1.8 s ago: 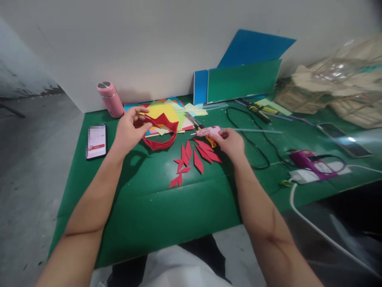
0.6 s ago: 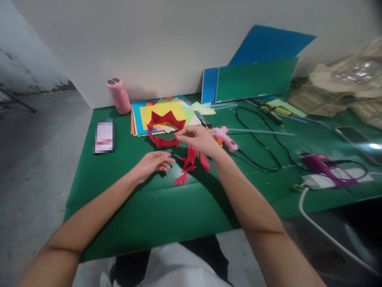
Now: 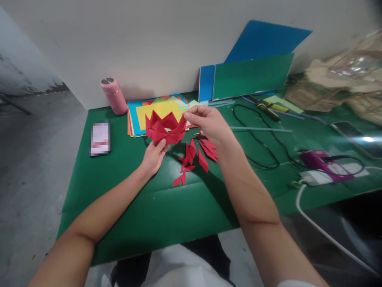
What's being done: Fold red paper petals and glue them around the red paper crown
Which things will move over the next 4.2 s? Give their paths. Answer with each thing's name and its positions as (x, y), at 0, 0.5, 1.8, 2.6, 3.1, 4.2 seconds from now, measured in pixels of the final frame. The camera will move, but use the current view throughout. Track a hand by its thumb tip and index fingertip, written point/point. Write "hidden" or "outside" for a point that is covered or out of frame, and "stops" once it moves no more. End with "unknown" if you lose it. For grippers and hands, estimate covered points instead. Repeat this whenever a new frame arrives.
folded red paper petal: (181, 125) (174, 133) (169, 138) stops
right hand: (181, 116)/(183, 118) (172, 127)/(174, 128) (168, 130)/(170, 132) (167, 137)/(167, 133) (168, 141)/(163, 123) (167, 141)/(162, 117)

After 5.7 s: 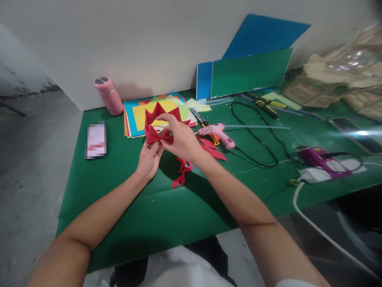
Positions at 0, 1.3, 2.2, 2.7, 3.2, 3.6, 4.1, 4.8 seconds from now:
pink hot glue gun: (215, 131) (215, 131) (215, 131) (215, 131) (215, 131) (215, 131) (216, 131) (241, 113)
folded red paper petal: (187, 154) (187, 154) (187, 154) (187, 154) (187, 154) (187, 154) (187, 154) (192, 148)
translucent glue stick: (258, 127) (258, 127) (258, 127) (258, 127) (258, 127) (258, 127) (259, 127) (278, 120)
left hand: (160, 140)/(155, 137) (162, 141)/(159, 141) (161, 140)/(157, 140) (160, 140)/(157, 139) (160, 140)/(157, 140) (160, 138)/(156, 136) (155, 140)/(151, 142) (193, 164)/(195, 154)
right hand: (165, 140)/(156, 120) (166, 139)/(161, 113) (165, 142)/(156, 116) (165, 142)/(158, 115) (164, 142)/(157, 115) (214, 123)/(217, 113) (214, 142)/(216, 140) (229, 130)/(230, 126)

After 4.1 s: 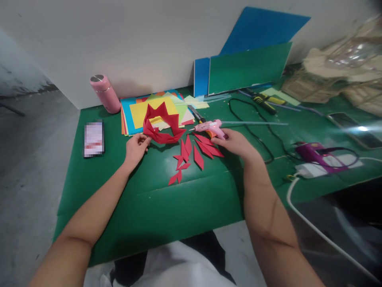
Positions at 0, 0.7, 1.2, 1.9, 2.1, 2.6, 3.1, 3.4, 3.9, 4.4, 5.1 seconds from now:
pink hot glue gun: (212, 128) (235, 109) (224, 115) (210, 128) (210, 129) (207, 131) (211, 128) (208, 130) (207, 133) stops
folded red paper petal: (184, 150) (188, 145) (183, 151) (176, 149) (178, 149) (175, 149) (175, 149) (175, 148) stops
translucent glue stick: (255, 123) (273, 116) (262, 114) (242, 102) (245, 105) (230, 119) stops
left hand: (152, 138)/(148, 140) (190, 161)/(192, 151) (178, 154)/(184, 151) (166, 150)/(172, 148) (166, 150)/(173, 148) (169, 149)/(168, 146) stops
right hand: (211, 139)/(214, 137) (226, 127)/(226, 122) (212, 129)/(214, 121) (206, 140)/(208, 135) (206, 139)/(208, 135) (205, 141)/(205, 135) (206, 138)/(209, 133) (206, 141)/(207, 135) (204, 142)/(206, 135) (205, 140)/(207, 135) (207, 139)/(207, 134)

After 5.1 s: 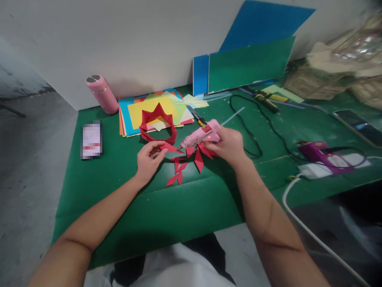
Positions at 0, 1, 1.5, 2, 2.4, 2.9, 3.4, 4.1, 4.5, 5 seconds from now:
pink hot glue gun: (204, 134) (208, 132) (201, 135) (204, 133) (207, 133) (208, 119) (208, 126) stops
folded red paper petal: (171, 147) (168, 145) (171, 149) (171, 148) (170, 147) (168, 146) (174, 156) (175, 156) (178, 163) (178, 142)
left hand: (167, 149)/(164, 145) (164, 147)/(160, 142) (170, 152)/(167, 146) (168, 150)/(165, 145) (167, 149)/(163, 144) (160, 145)/(158, 141) (168, 152)/(168, 150) (173, 155)/(168, 147) (174, 157)/(169, 147) (153, 146)/(157, 151)
right hand: (206, 140)/(206, 134) (210, 139)/(211, 134) (203, 142)/(204, 138) (206, 139)/(207, 135) (207, 139)/(209, 135) (214, 126)/(220, 123) (218, 127)/(219, 124) (203, 131)/(197, 133) (173, 155)/(174, 154) (170, 132)/(176, 135)

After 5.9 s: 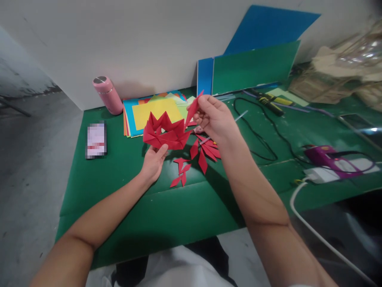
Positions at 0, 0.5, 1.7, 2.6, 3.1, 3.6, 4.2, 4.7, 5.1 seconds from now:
folded red paper petal: (193, 109) (181, 119) (174, 124) stops
right hand: (197, 95)/(196, 107) (182, 106)/(187, 113) (173, 116)/(181, 119) (172, 117)/(180, 120) (165, 138)/(168, 121) (167, 136)/(167, 120) (168, 122)/(178, 133) (169, 123)/(185, 133) (167, 137)/(166, 130)

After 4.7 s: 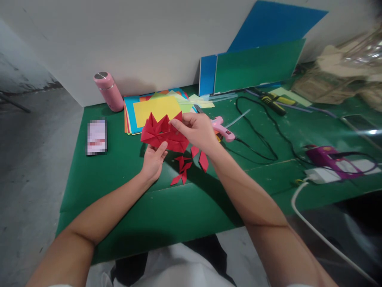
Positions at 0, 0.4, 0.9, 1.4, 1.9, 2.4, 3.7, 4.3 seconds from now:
red paper crown: (164, 134) (162, 134) (162, 134) (161, 133) (159, 135) (158, 134) (157, 124) (155, 128)
pink hot glue gun: (220, 126) (220, 126) (220, 126) (220, 126) (220, 126) (220, 126) (215, 121) (224, 109)
folded red paper petal: (175, 123) (174, 123) (174, 123) (173, 127) (172, 129) (169, 129) hidden hidden
left hand: (168, 141)/(159, 137) (167, 141)/(159, 136) (166, 140)/(159, 137) (166, 140)/(161, 138) (166, 140)/(162, 135) (164, 139)/(162, 137) (155, 133)/(149, 132) (185, 165)/(184, 156)
right hand: (171, 120)/(187, 131) (169, 134)/(168, 127) (170, 132)/(169, 130) (168, 136)/(168, 134) (166, 138)/(165, 136) (163, 139)/(164, 139) (219, 130)/(219, 128) (222, 130)/(221, 126)

